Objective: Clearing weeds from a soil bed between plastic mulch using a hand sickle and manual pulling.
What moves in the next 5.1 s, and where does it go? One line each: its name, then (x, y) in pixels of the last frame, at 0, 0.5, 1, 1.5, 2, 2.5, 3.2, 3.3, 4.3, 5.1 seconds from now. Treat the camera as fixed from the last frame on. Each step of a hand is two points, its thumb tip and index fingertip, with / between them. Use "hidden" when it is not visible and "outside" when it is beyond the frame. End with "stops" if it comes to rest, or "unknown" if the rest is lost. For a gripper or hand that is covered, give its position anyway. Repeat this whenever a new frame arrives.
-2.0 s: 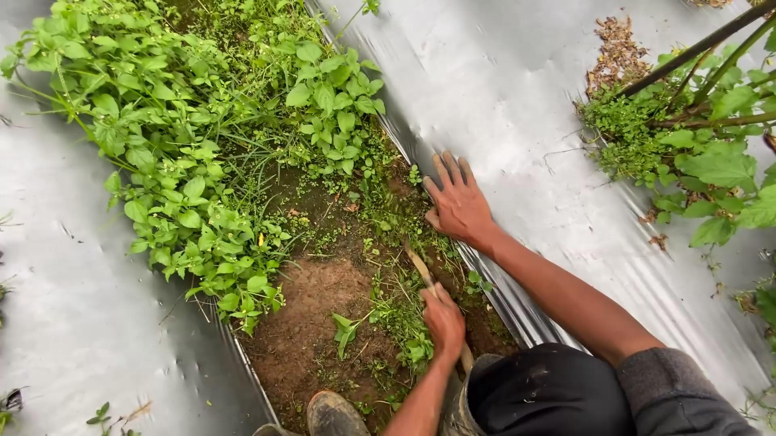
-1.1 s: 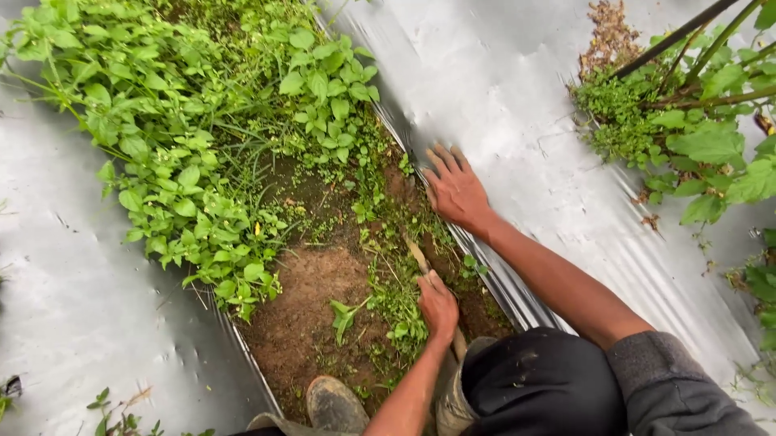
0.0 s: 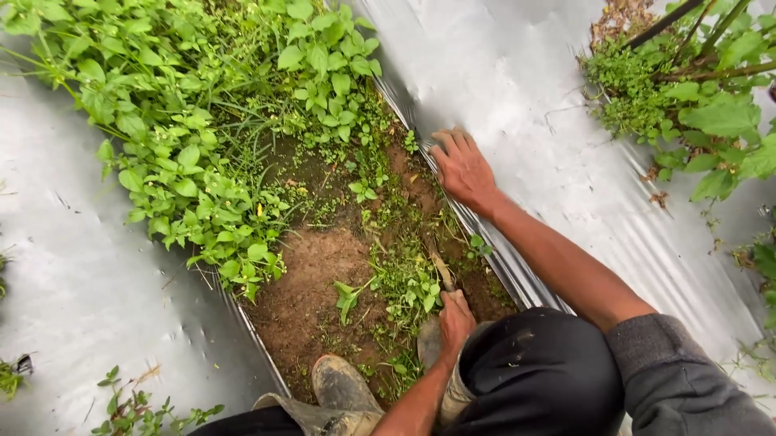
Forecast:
hand sickle with wooden handle: (443, 271) (409, 261) (397, 232) (423, 239) (419, 236) (406, 244) (408, 241) (411, 241) (416, 249) (416, 227)
left hand: (459, 293)/(449, 292) (423, 269)/(442, 279) (416, 241)/(421, 249) (444, 256)/(445, 264) (435, 252)/(438, 259) (428, 259)/(437, 269) (431, 256)/(439, 268) (432, 256)/(440, 267) (431, 261)/(445, 271) (434, 236)/(430, 239)
right hand: (438, 154)/(434, 155) (414, 171)/(408, 135) (409, 201)/(409, 195) (427, 166)/(424, 131) (439, 149)/(427, 138) (422, 162)/(418, 157) (430, 177)/(433, 171) (432, 178)/(436, 179) (446, 242)/(437, 240) (432, 158)/(436, 120)

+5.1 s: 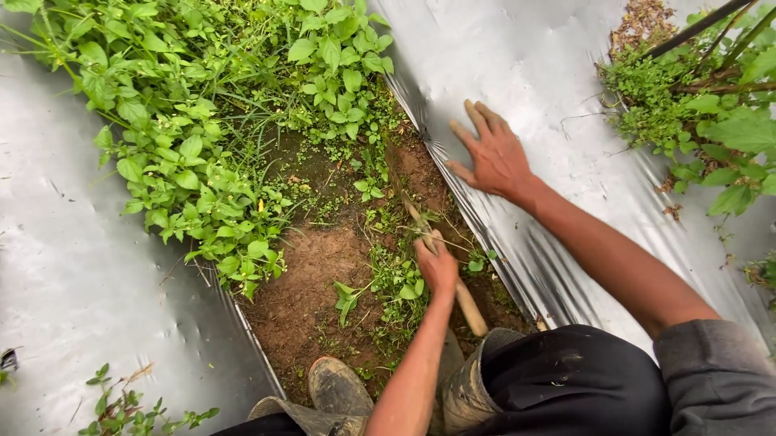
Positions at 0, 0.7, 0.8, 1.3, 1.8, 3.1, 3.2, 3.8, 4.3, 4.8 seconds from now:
hand sickle with wooden handle: (423, 230) (412, 236) (412, 243) (430, 239) (424, 251) (436, 240) (423, 252) (410, 231) (408, 234) (407, 227)
left hand: (441, 240)/(436, 243) (416, 239)/(423, 246) (419, 245)/(427, 254) (435, 245)/(443, 253) (427, 252)/(436, 258) (445, 247)/(450, 256) (430, 256)/(437, 257) (415, 232)/(423, 240) (413, 234)/(419, 243) (416, 226)/(416, 236)

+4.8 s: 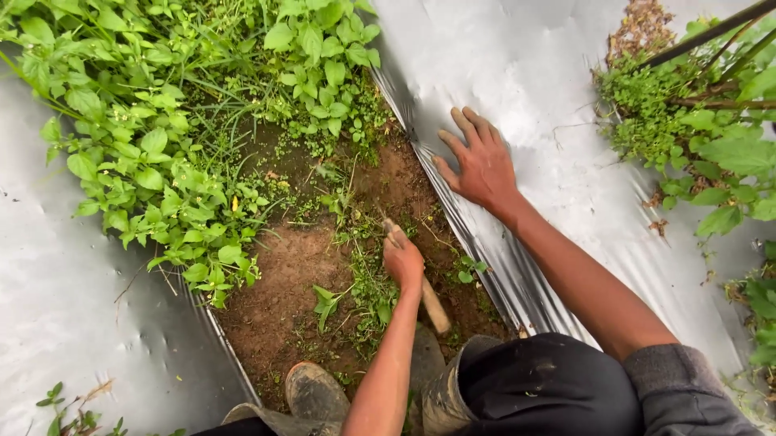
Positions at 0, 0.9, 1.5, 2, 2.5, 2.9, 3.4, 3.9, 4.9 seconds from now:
hand sickle with wooden handle: (392, 231) (400, 234) (394, 244) (418, 249) (408, 260) (411, 250) (396, 215) (396, 197) (384, 206)
left hand: (401, 232)/(401, 240) (407, 238)/(415, 247) (402, 245)/(414, 254) (429, 251)/(434, 260) (413, 261)/(431, 275) (424, 250)/(431, 258) (404, 219)/(404, 225) (402, 199)/(408, 209) (390, 209)/(401, 219)

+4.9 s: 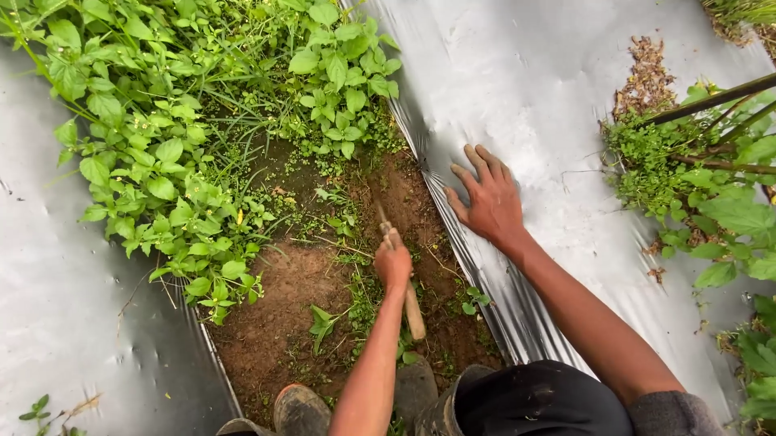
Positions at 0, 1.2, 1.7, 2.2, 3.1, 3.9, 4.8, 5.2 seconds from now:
hand sickle with wooden handle: (387, 231) (397, 236) (389, 251) (306, 171) (290, 226) (271, 235) (304, 265) (307, 280)
left hand: (394, 235)/(403, 245) (405, 241)/(409, 256) (393, 248)/(402, 259) (324, 186)/(316, 192) (286, 253)/(278, 259) (271, 262)/(260, 257) (314, 276)/(304, 289) (323, 293)/(315, 304)
right hand: (447, 186)/(453, 168) (448, 185)/(453, 168) (451, 186)/(455, 168) (450, 186)/(457, 167) (449, 186)/(457, 166) (392, 198)/(395, 180) (368, 251)/(364, 245) (368, 271)/(366, 266)

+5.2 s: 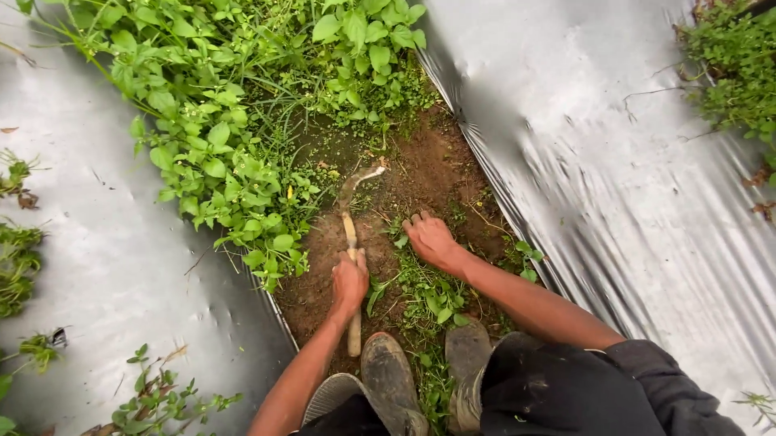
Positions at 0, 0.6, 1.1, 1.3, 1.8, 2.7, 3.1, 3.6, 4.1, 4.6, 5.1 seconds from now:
hand sickle with wooden handle: (352, 242) (332, 235) (368, 258) (334, 240) (339, 235) (343, 239) (344, 238) (347, 246) (355, 262) (357, 258) (337, 255)
left hand: (367, 254)/(361, 265) (349, 247)/(342, 260) (376, 276)/(367, 284) (348, 252)/(340, 263) (353, 248)/(343, 257) (353, 256)/(351, 267) (354, 258)/(349, 267) (355, 264)/(337, 254) (362, 280)/(360, 289) (364, 277)/(360, 281) (348, 266)/(347, 275)
right hand: (411, 232)/(410, 228) (396, 280)/(410, 255) (402, 281)/(411, 254) (400, 283)/(412, 258) (391, 279)/(392, 223) (420, 320)/(389, 255) (424, 245)/(403, 236) (441, 263)/(414, 240) (437, 260)/(422, 235) (430, 252)/(434, 239) (428, 258)/(427, 235)

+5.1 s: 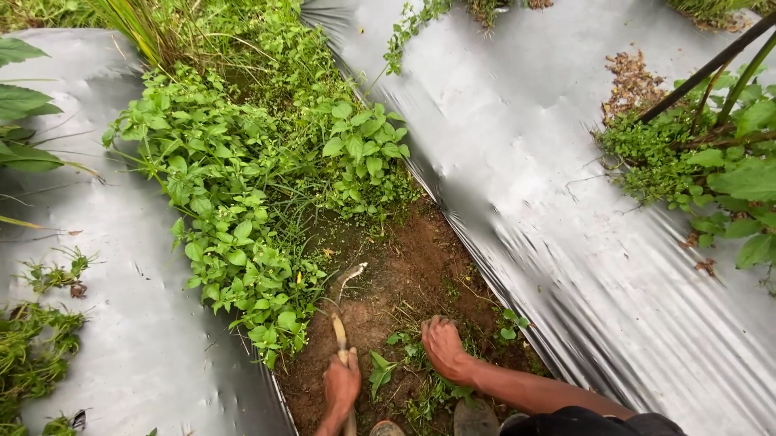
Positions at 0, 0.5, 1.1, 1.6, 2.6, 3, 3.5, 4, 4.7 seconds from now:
hand sickle with wooden handle: (342, 342) (366, 355) (353, 348) (355, 342) (355, 331) (370, 343) (347, 333) (360, 358) (347, 350)
left hand: (352, 353)/(351, 363) (366, 373)/(361, 376) (360, 365)/(356, 371) (366, 360)/(354, 363) (365, 350)/(361, 354) (371, 361)/(365, 363) (357, 348)/(352, 352) (368, 376)/(356, 380) (361, 368)/(354, 377)
right hand: (429, 340)/(427, 318) (431, 339)/(427, 317) (432, 341)/(426, 318) (442, 343)/(449, 340) (438, 344)/(446, 343) (438, 346)/(447, 340) (438, 343)/(446, 341) (417, 336)/(422, 302) (435, 357)/(440, 332)

